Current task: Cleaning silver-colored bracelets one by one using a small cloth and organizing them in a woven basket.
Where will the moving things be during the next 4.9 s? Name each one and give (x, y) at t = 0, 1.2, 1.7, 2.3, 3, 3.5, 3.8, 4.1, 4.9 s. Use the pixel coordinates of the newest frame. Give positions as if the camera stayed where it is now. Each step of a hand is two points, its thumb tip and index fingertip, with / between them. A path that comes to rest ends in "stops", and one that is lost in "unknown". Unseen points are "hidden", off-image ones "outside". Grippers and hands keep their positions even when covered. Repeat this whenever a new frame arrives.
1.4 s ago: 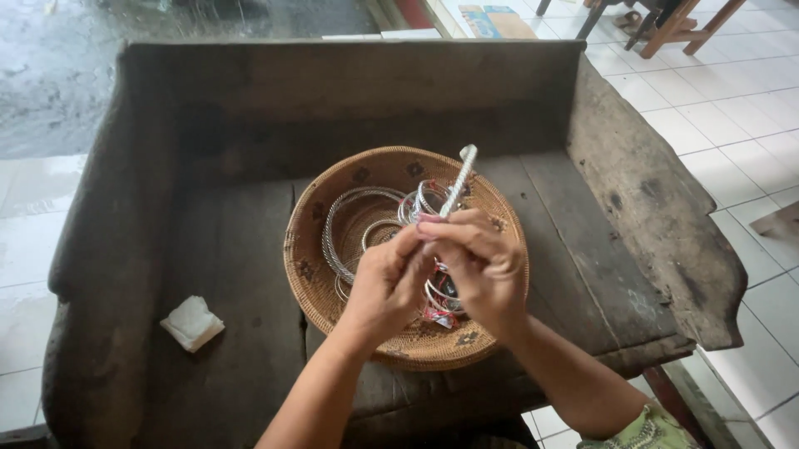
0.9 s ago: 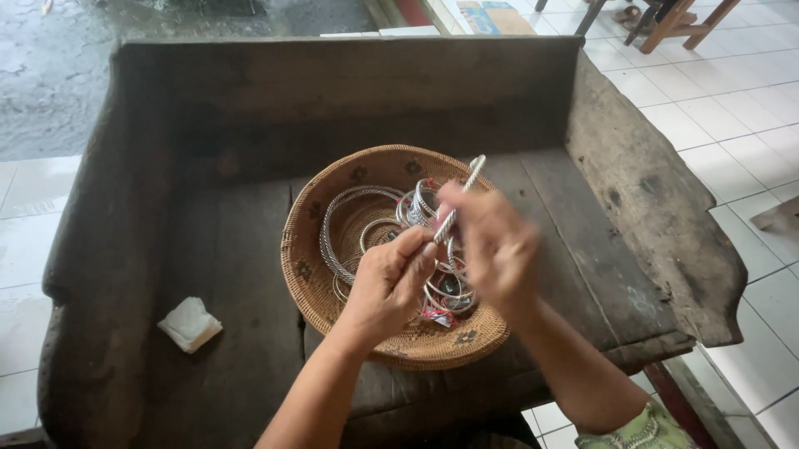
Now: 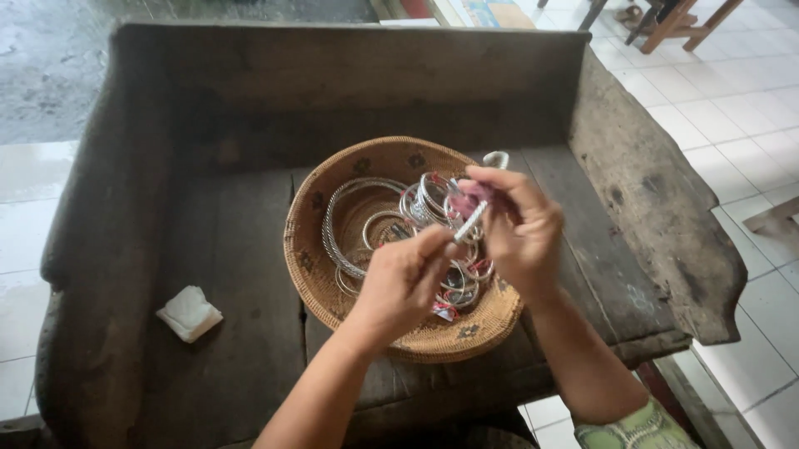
large twisted silver bangle: (471, 222) (571, 203) (486, 125) (465, 156) (446, 167) (439, 200) (444, 170) (449, 189) (451, 189)
small maroon polishing cloth: (476, 197) (520, 146) (518, 168) (510, 127) (408, 189) (414, 191) (417, 192) (472, 179) (486, 169)
left hand: (445, 251)/(461, 260) (420, 238)/(428, 196) (407, 181)/(415, 151) (394, 197)/(415, 224) (420, 211)/(441, 200) (430, 227)/(441, 239) (426, 221)/(442, 232) (432, 233)/(443, 243) (431, 229)/(453, 228)
right hand: (480, 197)/(464, 178) (527, 125)/(535, 115) (537, 145)/(544, 135) (508, 136)/(502, 121) (433, 212)/(407, 191) (463, 192)/(440, 180) (421, 211)/(411, 190) (492, 168)/(466, 151) (493, 168)/(474, 141)

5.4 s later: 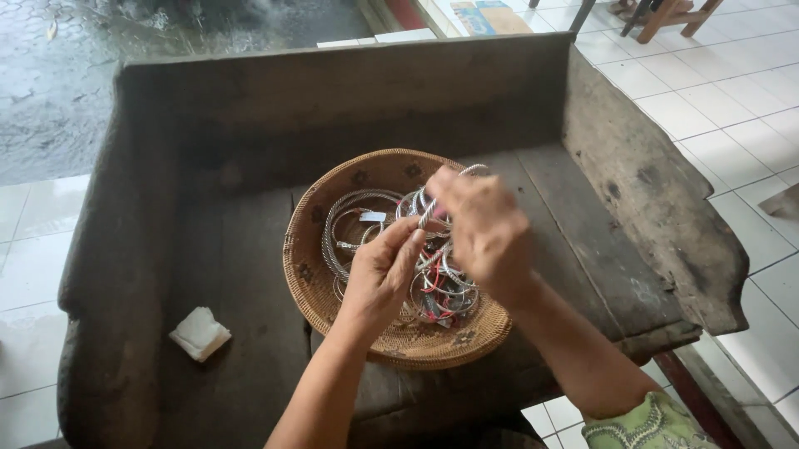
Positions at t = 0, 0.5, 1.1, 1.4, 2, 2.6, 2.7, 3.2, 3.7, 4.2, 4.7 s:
large twisted silver bangle: (431, 211) (441, 199) (455, 178) (447, 175) (444, 179) (435, 162) (424, 171) (423, 176) (438, 181) (455, 178) (434, 200)
small maroon polishing cloth: (439, 208) (447, 183) (426, 198) (415, 206) (417, 207) (413, 195) (405, 204) (412, 221) (413, 218) (432, 195) (449, 172)
left hand: (418, 238)/(439, 229) (430, 241)/(450, 227) (423, 245)/(435, 228) (421, 243)/(425, 210) (417, 244)/(415, 217) (426, 251)/(408, 205) (427, 247)/(409, 198) (431, 254)/(416, 201) (419, 256)/(379, 184) (424, 259)/(375, 181) (424, 257)/(393, 187)
right hand: (456, 201)/(430, 181) (470, 177)/(446, 165) (451, 207)/(426, 181) (446, 222)/(408, 209) (423, 229)/(407, 226) (421, 198)/(409, 187) (422, 214)/(407, 211) (420, 234)/(403, 235) (430, 223)/(411, 228) (425, 207)/(424, 206) (457, 158)/(443, 156)

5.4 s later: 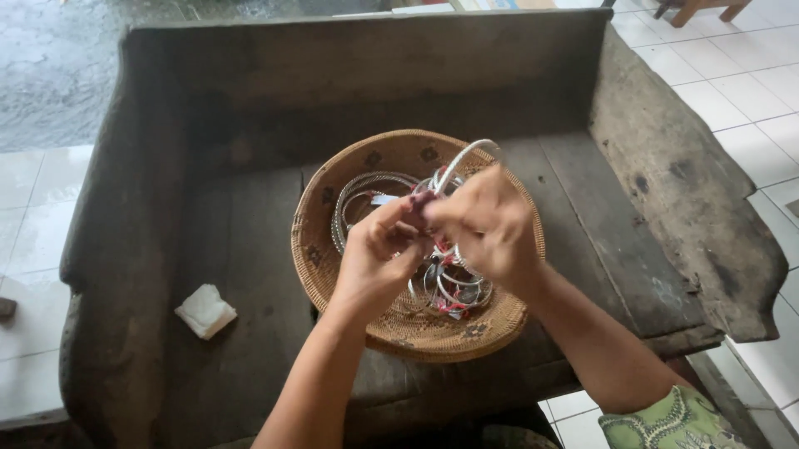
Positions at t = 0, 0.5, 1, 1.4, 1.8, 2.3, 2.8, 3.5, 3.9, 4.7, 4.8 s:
large twisted silver bangle: (452, 167) (459, 165) (471, 156) (452, 185) (445, 193) (445, 163) (450, 156) (447, 186) (436, 195) stops
small maroon polishing cloth: (422, 205) (428, 199) (427, 187) (478, 153) (453, 147) (419, 193) (430, 187) (467, 160) (452, 152) (437, 163) (450, 149)
left hand: (433, 242)/(429, 195) (439, 248)/(433, 188) (436, 249)/(434, 197) (443, 251)/(439, 192) (447, 250)/(435, 194) (439, 247)/(423, 190) (438, 251)/(423, 196) (435, 256)/(428, 208) (428, 255)/(425, 207) (434, 256)/(427, 207) (436, 257)/(430, 206)
right hand: (441, 204)/(425, 207) (445, 188)/(435, 196) (453, 178)/(445, 183) (497, 152)/(487, 147) (465, 167)/(448, 155) (456, 205)/(425, 199) (442, 204)/(426, 210) (475, 157)/(454, 147) (462, 172)/(441, 163) (461, 196)/(445, 203) (462, 166)/(445, 158)

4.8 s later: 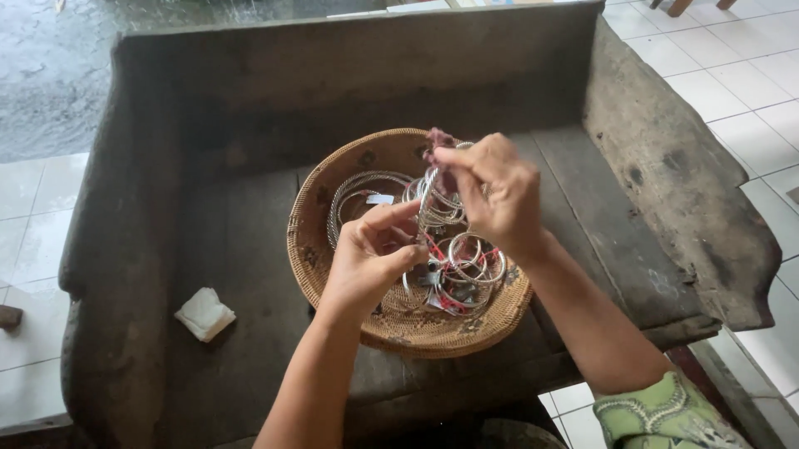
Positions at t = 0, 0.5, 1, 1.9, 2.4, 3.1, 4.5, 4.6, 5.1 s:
large twisted silver bangle: (427, 191) (445, 159) (434, 174) (442, 178) (459, 167) (439, 178) (440, 172) (442, 173) (477, 177)
small maroon polishing cloth: (441, 147) (423, 179) (467, 170) (470, 150) (441, 164) (465, 165) (469, 166) (465, 183) (500, 137)
left hand: (431, 255)/(423, 205) (421, 251)/(421, 207) (422, 258)/(421, 210) (421, 235)/(425, 194) (420, 232)/(422, 196) (428, 234)/(424, 200) (422, 233)/(418, 218) (427, 236)/(423, 222) (444, 243)/(446, 218)
right hand: (453, 164)/(436, 156) (444, 182)/(423, 173) (466, 157)/(462, 145) (475, 163)/(464, 146) (457, 186)/(433, 173) (473, 161)/(455, 151) (477, 159)/(469, 147) (472, 174)/(461, 162) (507, 146)/(495, 137)

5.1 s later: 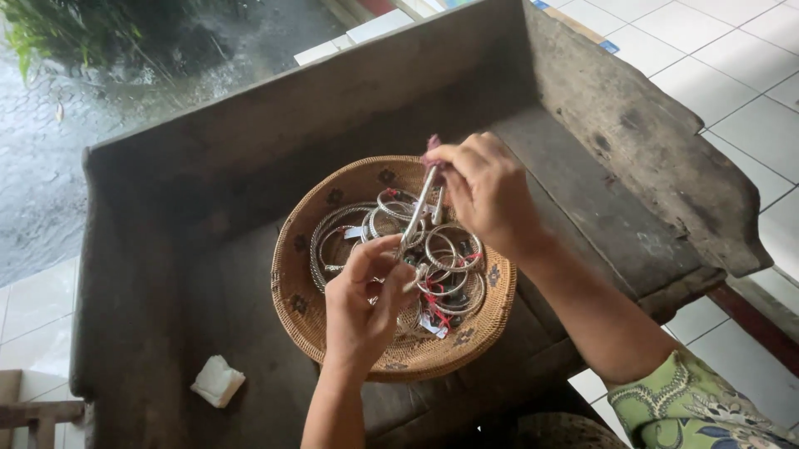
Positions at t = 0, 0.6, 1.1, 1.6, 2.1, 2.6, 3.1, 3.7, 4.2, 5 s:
large twisted silver bangle: (422, 200) (407, 188) (394, 191) (398, 191) (391, 223) (409, 201) (408, 206) (412, 209) (414, 196) (398, 223)
small maroon polishing cloth: (434, 156) (384, 217) (370, 214) (378, 200) (384, 193) (417, 183) (423, 179) (439, 163) (385, 220) (398, 190)
left hand: (406, 269)/(403, 245) (386, 262)/(392, 238) (378, 257)/(385, 235) (383, 257)/(386, 233) (384, 259)/(394, 238) (390, 263)/(399, 242) (390, 262)/(398, 242) (400, 267)/(406, 255) (388, 259)/(399, 254) (390, 261)/(401, 253)
right hand: (443, 163)/(430, 157) (402, 234)/(375, 230) (375, 240)/(361, 234) (402, 209)/(382, 198) (399, 210)/(385, 211) (428, 173)/(415, 161) (426, 182)/(411, 174) (439, 165)/(431, 155) (395, 246)/(366, 229) (414, 199)/(383, 190)

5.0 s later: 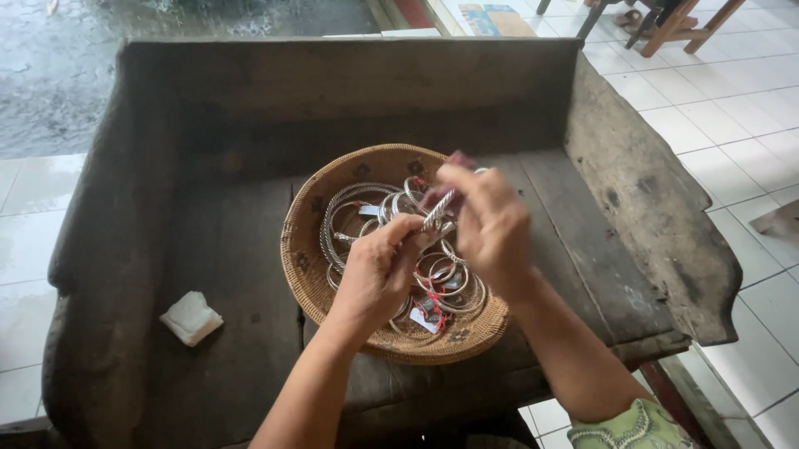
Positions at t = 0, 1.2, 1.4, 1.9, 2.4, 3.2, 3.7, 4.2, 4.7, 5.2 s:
large twisted silver bangle: (441, 206) (470, 205) (449, 216) (440, 203) (432, 211) (429, 168) (427, 185) (418, 174) (408, 166) (419, 181)
small maroon polishing cloth: (452, 175) (485, 176) (465, 176) (449, 188) (438, 194) (477, 179) (487, 206) (508, 169) (464, 180) (467, 187)
left hand: (422, 240)/(433, 236) (445, 264)/(452, 257) (437, 253)/(443, 249) (420, 241)/(430, 248) (416, 239)/(429, 244) (388, 217)/(407, 230) (381, 212)/(392, 235) (369, 205)/(381, 231) (356, 202)/(372, 227) (378, 209)/(390, 234)
right hand: (464, 187)/(437, 170) (505, 173)/(487, 151) (470, 196)/(454, 171) (464, 192)/(443, 169) (449, 197)/(423, 172) (475, 174)/(468, 158) (489, 186)/(478, 184) (515, 153)/(517, 147) (473, 184)/(473, 173) (454, 201)/(461, 173)

